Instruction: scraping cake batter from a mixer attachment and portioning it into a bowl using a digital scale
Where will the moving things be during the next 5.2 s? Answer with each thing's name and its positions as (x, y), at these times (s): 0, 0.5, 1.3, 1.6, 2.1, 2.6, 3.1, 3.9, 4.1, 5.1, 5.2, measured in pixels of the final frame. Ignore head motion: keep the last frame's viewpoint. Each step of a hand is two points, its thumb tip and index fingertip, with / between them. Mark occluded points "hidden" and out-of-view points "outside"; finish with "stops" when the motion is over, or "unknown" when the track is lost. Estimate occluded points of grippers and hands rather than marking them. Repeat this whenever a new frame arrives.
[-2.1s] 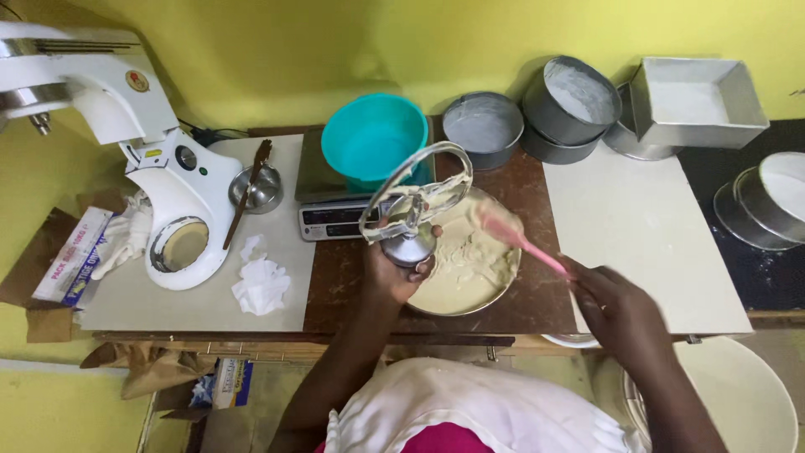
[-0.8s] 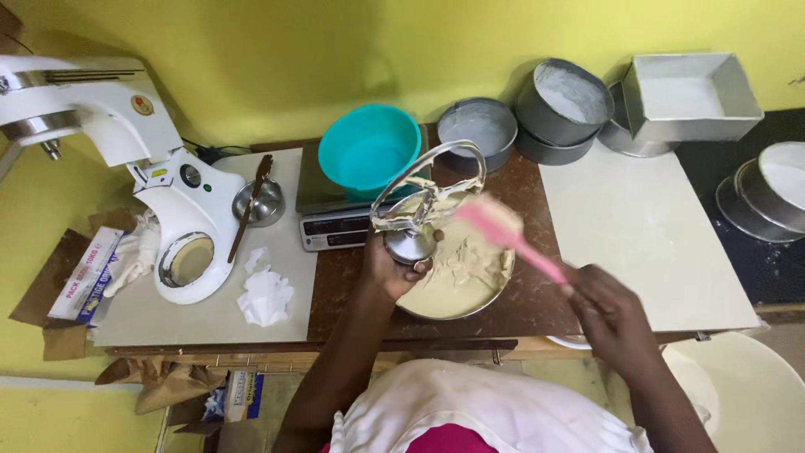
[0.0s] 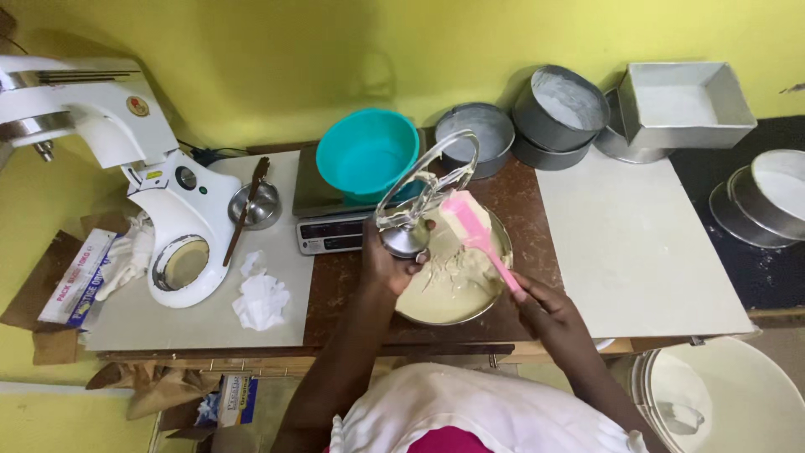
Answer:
metal mixer paddle attachment: (424, 195) (427, 213) (435, 238) (444, 251) (445, 252) (427, 232) (410, 223) (391, 247) (404, 229) (409, 235) (408, 235)
pink spatula: (482, 242) (547, 224) (501, 248) (510, 243) (481, 250) (466, 245) (443, 240) (468, 238) (451, 254) (477, 253) (491, 248)
left hand: (386, 211)/(421, 217) (378, 226)/(367, 197) (410, 254)/(400, 225) (416, 263)/(412, 231) (406, 258)/(401, 227) (386, 238)/(383, 204) (368, 224)/(358, 194) (381, 270)/(369, 240) (393, 258)/(377, 231) (384, 261)/(366, 234) (383, 264)/(366, 235)
right hand: (515, 295)/(502, 272) (571, 287)/(561, 264) (536, 301)/(522, 287) (549, 294)/(542, 274) (542, 284)/(529, 265) (516, 285)/(506, 269) (477, 292)/(467, 268) (522, 291)/(511, 261) (499, 300)/(488, 278) (525, 294)/(504, 290) (535, 293)/(518, 286)

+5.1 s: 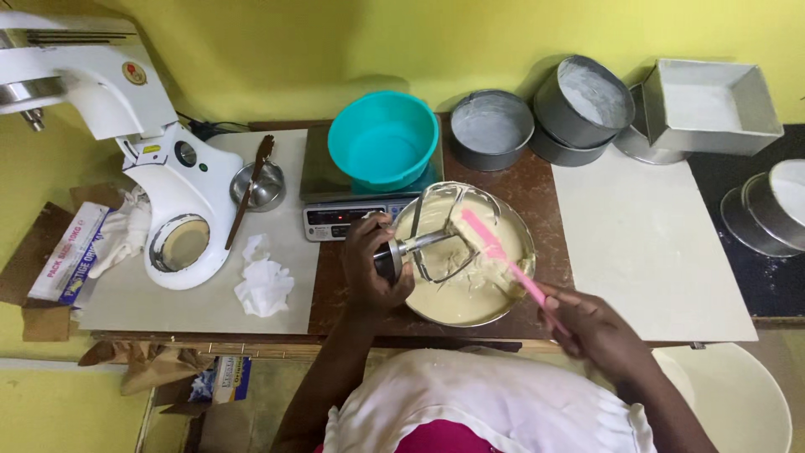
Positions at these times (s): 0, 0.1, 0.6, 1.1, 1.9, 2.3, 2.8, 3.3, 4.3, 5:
metal mixer paddle attachment: (436, 237) (436, 237) (430, 230) (441, 241) (430, 249) (414, 242) (403, 217) (418, 201) (441, 210) (242, 176)
pink spatula: (499, 254) (512, 249) (500, 265) (509, 257) (519, 234) (511, 231) (573, 251) (576, 212) (494, 228) hidden
left hand: (409, 263)/(391, 233) (408, 266)/(391, 234) (403, 260)/(386, 230) (417, 268)/(401, 236) (406, 268)/(395, 234) (380, 256)/(370, 224) (348, 232)/(335, 206) (359, 217)/(365, 198) (413, 240)/(439, 243) (250, 214)/(231, 218)
right hand: (549, 300)/(524, 293) (557, 299)/(537, 289) (556, 309)/(538, 292) (560, 305)/(541, 290) (578, 289)/(562, 257) (572, 291)/(557, 255) (645, 311)/(621, 271) (590, 281)/(581, 250) (539, 275)/(522, 254) unknown

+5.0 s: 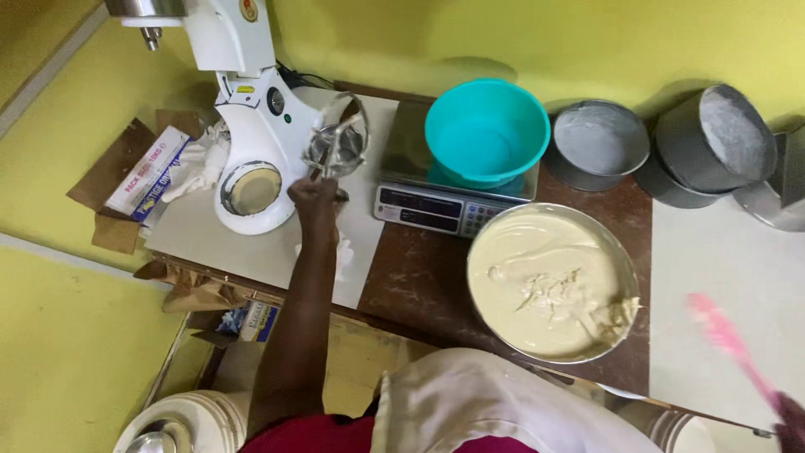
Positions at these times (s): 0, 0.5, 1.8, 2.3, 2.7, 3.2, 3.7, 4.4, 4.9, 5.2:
pink spatula: hidden hidden (671, 314) (663, 325) (707, 303) (736, 263) (725, 320) (634, 232) (598, 238) (575, 231)
steel mixing bowl of batter: (551, 283) (551, 283) (551, 283) (558, 288) (609, 254) (636, 224) stops
digital scale: (455, 184) (455, 184) (455, 184) (455, 184) (455, 184) (455, 184) (457, 189) (448, 210) (452, 196) (452, 196)
left hand: (336, 180)/(315, 178) (335, 143)/(309, 135) (321, 155)/(308, 140) (449, 265)/(455, 258) (516, 246)/(528, 246) (483, 235)/(491, 236) (432, 93)/(436, 83) (458, 110)/(443, 108) (428, 112)/(431, 108) (438, 182)/(426, 174)

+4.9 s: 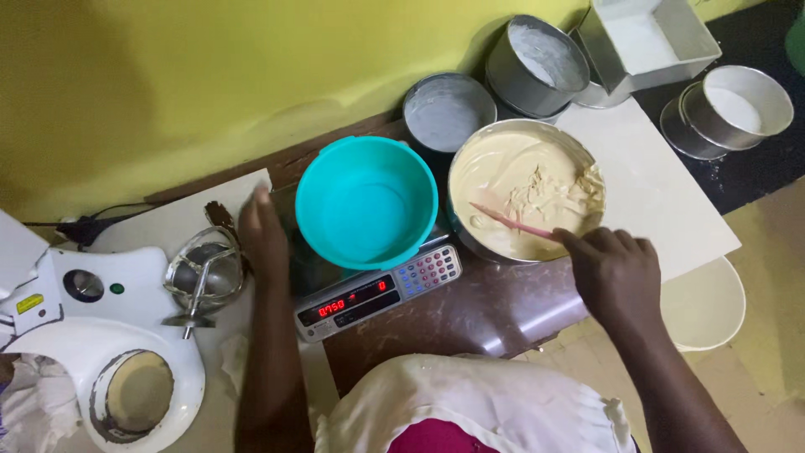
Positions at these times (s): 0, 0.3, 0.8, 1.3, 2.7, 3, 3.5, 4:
pink spatula: (513, 223) (493, 231) (494, 190) (385, 217) (500, 186) (385, 233) (536, 186) (494, 233)
left hand: (275, 196)/(274, 183) (340, 267)/(318, 254) (343, 310)/(328, 288) (327, 346)/(329, 322) (323, 326)/(348, 318) (290, 303)/(340, 273) (288, 305)/(329, 274) (280, 309)/(310, 286)
right hand: (577, 252)/(554, 232) (531, 282)/(522, 258) (526, 259)/(523, 229) (437, 255)/(421, 235) (527, 258)/(527, 225) (443, 270)/(425, 249) (562, 246)/(561, 217) (529, 276)/(517, 252)

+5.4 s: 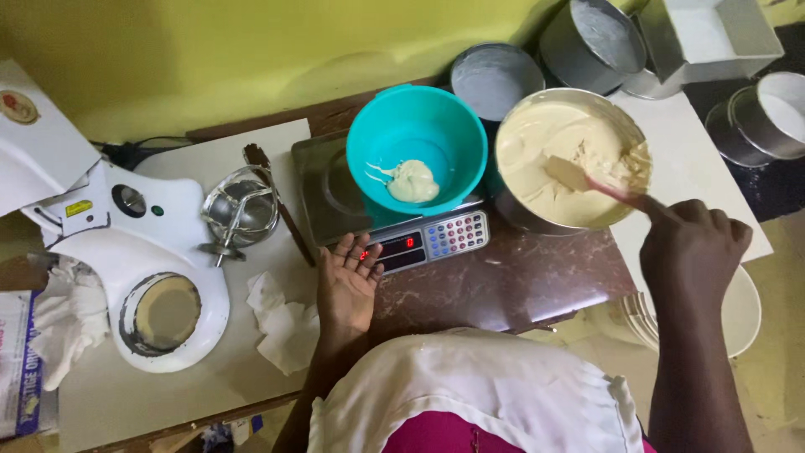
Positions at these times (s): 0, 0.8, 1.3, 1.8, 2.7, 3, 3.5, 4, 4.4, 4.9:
pink spatula: (594, 185) (591, 149) (432, 173) (573, 146) (565, 156) (449, 168) (528, 145) (546, 204) (547, 190) (478, 150)
left hand: (322, 252)/(350, 237) (323, 247)/(354, 236) (341, 228)/(377, 214) (328, 240)/(364, 221) (329, 240)/(362, 227) (346, 229)/(379, 217) (351, 227)/(385, 215) (341, 233)/(376, 217) (330, 238)/(365, 226) (343, 234)/(379, 222)
right hand: (656, 223)/(632, 196) (615, 223)/(612, 194) (486, 218)/(472, 190) (602, 196)/(597, 176) (586, 226)/(585, 199) (500, 213)/(496, 186) (555, 210)/(546, 194) (616, 239)/(586, 214) (579, 246)/(570, 227) (520, 216)/(522, 186)

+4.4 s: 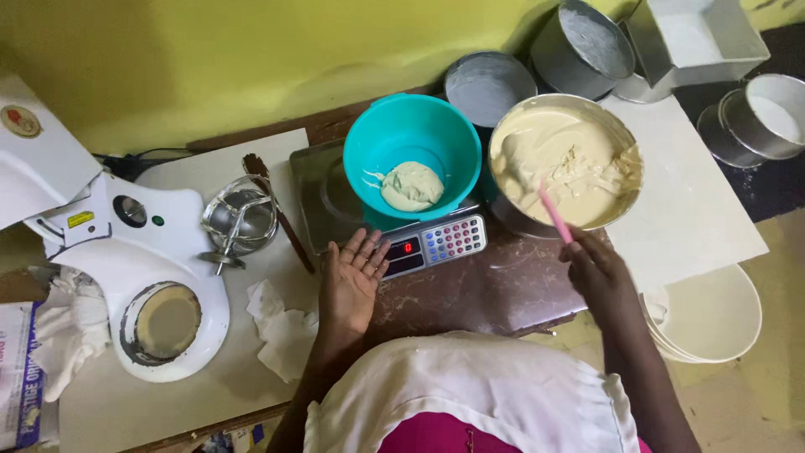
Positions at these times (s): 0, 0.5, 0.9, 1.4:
pink spatula: (541, 191) (472, 153) (455, 168) (563, 164)
left hand: (329, 242)/(363, 230) (341, 238)/(377, 226) (338, 239)/(374, 226) (314, 249)/(346, 232)
right hand: (574, 245)/(565, 227) (515, 216)/(516, 187) (496, 219)/(488, 196) (620, 194)/(601, 175)

